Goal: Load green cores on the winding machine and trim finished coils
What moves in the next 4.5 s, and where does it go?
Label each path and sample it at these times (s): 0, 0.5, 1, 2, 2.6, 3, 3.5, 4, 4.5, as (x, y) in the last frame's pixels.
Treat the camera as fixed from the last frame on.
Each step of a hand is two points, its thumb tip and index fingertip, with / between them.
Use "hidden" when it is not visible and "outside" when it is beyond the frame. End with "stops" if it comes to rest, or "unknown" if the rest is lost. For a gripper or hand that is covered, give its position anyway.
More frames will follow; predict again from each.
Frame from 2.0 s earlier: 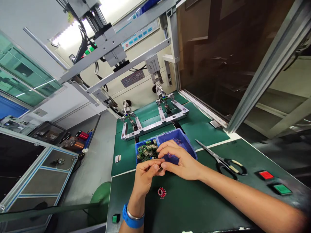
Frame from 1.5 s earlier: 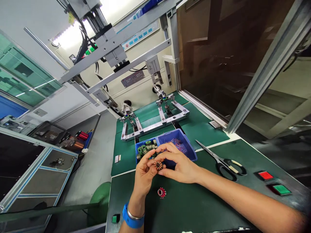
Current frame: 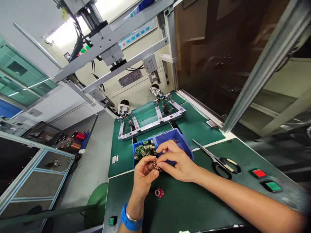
copper-wound coil: (156, 166) (145, 164) (136, 163) (128, 189) stops
red-wound coil: (159, 192) (159, 192) (159, 192) (161, 165) (158, 171) (158, 169) (156, 168) (141, 160) (111, 155)
small blue and white plug: (157, 192) (157, 192) (157, 192) (166, 160) (160, 167) (158, 164) (161, 164) (146, 160) hidden
left hand: (158, 172)/(153, 158) (188, 139)/(186, 131) (146, 167)/(137, 154) (163, 170)/(161, 158) (157, 171)/(157, 166) (156, 170)/(154, 165) (161, 170)/(158, 166) (139, 161)/(139, 159) (106, 165)/(108, 162)

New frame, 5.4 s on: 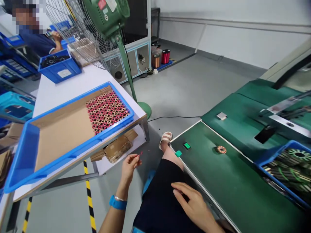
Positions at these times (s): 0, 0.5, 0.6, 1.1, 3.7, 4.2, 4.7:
red-wound coil: (140, 155) (145, 125) (146, 120) (150, 99) hidden hidden (153, 60)
left hand: (138, 156)/(137, 155) (153, 113)/(152, 108) (154, 108)/(153, 105) (151, 99)/(150, 98) unknown
right hand: (177, 189)/(171, 185) (192, 147)/(185, 146) (186, 133)/(180, 133) (179, 120)/(180, 125) unknown

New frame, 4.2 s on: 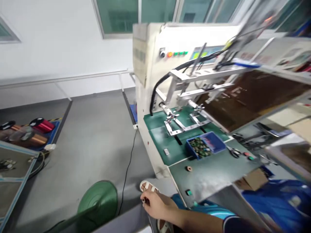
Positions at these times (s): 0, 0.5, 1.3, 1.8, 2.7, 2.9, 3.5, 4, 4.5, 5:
red-wound coil: hidden (118, 208) outside outside outside outside outside hidden hidden hidden
right hand: (147, 204)/(142, 200) (203, 151)/(202, 150) outside outside outside outside outside outside (259, 148)/(254, 148) (242, 152)/(239, 150)

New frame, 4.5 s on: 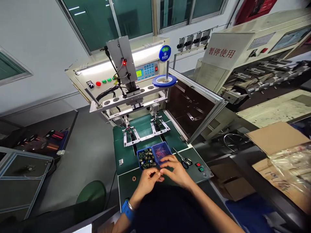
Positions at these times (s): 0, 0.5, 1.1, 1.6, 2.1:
black-handled scissors: (183, 160) (185, 160) (172, 162) stops
left hand: (161, 172)/(162, 176) (155, 158)/(156, 161) (163, 156)/(161, 159) (164, 155)/(162, 158) (164, 157)/(163, 160)
right hand: (163, 167)/(163, 166) (187, 163)/(186, 161) (177, 165)/(172, 164) (172, 161)/(169, 161) (171, 164)/(170, 165)

